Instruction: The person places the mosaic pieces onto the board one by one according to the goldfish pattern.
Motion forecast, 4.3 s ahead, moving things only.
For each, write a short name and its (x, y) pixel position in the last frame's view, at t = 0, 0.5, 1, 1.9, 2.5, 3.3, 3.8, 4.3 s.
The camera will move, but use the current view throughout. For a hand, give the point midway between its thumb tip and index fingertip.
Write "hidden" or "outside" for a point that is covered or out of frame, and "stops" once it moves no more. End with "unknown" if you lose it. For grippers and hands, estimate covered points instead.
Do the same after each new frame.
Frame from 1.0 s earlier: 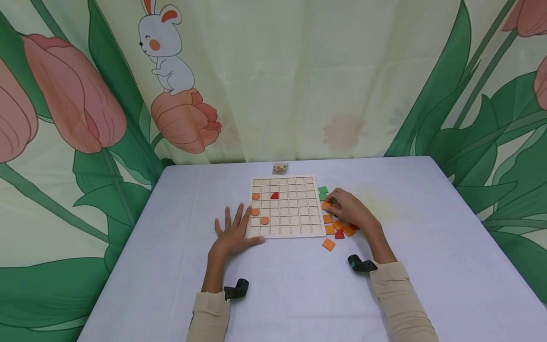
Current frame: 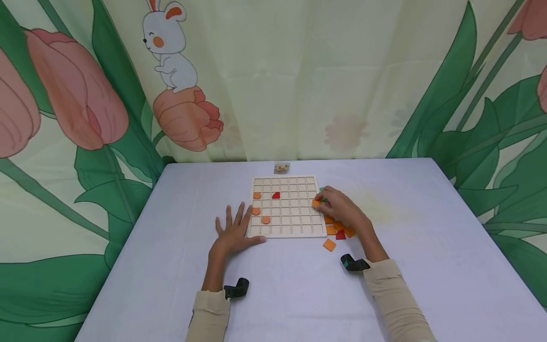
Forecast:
orange square tile: (316, 203) (304, 204) (288, 205) (277, 203) stops
right hand: (319, 205) (305, 206) (289, 206) (278, 204) (277, 204) (278, 204) (280, 204) (287, 207)

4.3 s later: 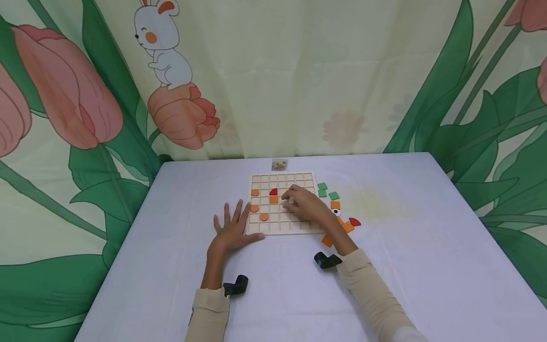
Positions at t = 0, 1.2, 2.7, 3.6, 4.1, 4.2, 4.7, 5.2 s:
white eye tile with black dot: (336, 213) hidden (336, 207) (337, 206) (333, 204) (330, 203) (315, 203) (298, 205)
right hand: (285, 205) (319, 203) (337, 210) (339, 208) (336, 206) (333, 206) (317, 206) (300, 207)

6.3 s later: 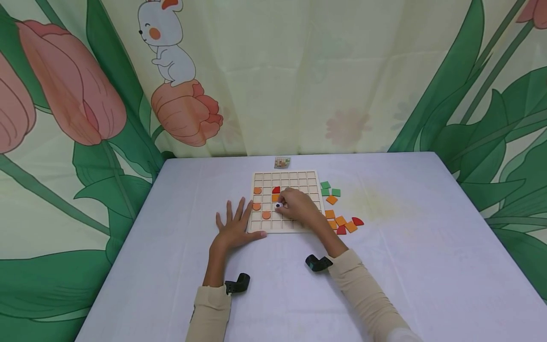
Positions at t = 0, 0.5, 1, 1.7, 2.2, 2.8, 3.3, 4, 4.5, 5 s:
right hand: (280, 208) (278, 207) (278, 207) (278, 208) (278, 208) (283, 207) (302, 199) (329, 200) (346, 207) (358, 220)

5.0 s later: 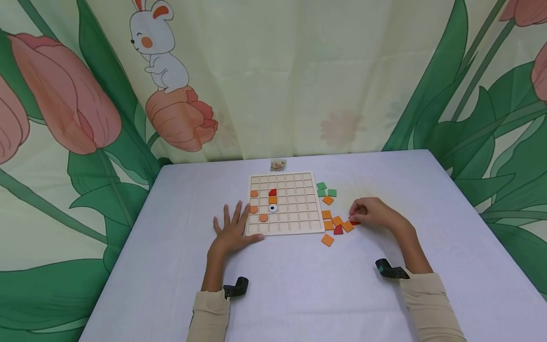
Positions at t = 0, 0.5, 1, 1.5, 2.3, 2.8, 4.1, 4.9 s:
red quarter-circle tile: (354, 221) (352, 215) (347, 210) (347, 211) (344, 211) (344, 210) (336, 207) (336, 207)
right hand: (354, 219) (354, 219) (349, 212) (349, 214) (344, 214) (343, 214) (335, 212) (340, 210)

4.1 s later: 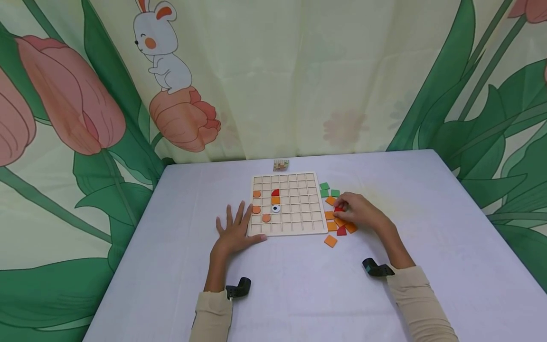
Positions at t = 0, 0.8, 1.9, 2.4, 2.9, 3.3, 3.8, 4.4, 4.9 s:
red quarter-circle tile: (339, 208) (339, 208) (309, 207) (289, 213) (280, 214) (277, 215) stops
right hand: (338, 213) (344, 211) (313, 210) (293, 216) (284, 216) stops

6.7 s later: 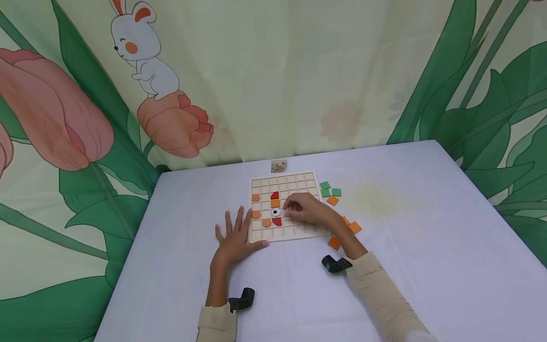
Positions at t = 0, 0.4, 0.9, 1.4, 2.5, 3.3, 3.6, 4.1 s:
orange square tile: (332, 200) (332, 200) (332, 200) (331, 202) (331, 203) (309, 201) (295, 204) (285, 204)
right hand: (288, 212) (319, 205) (338, 207) (335, 204) (336, 206) (314, 203) (299, 206) (288, 205)

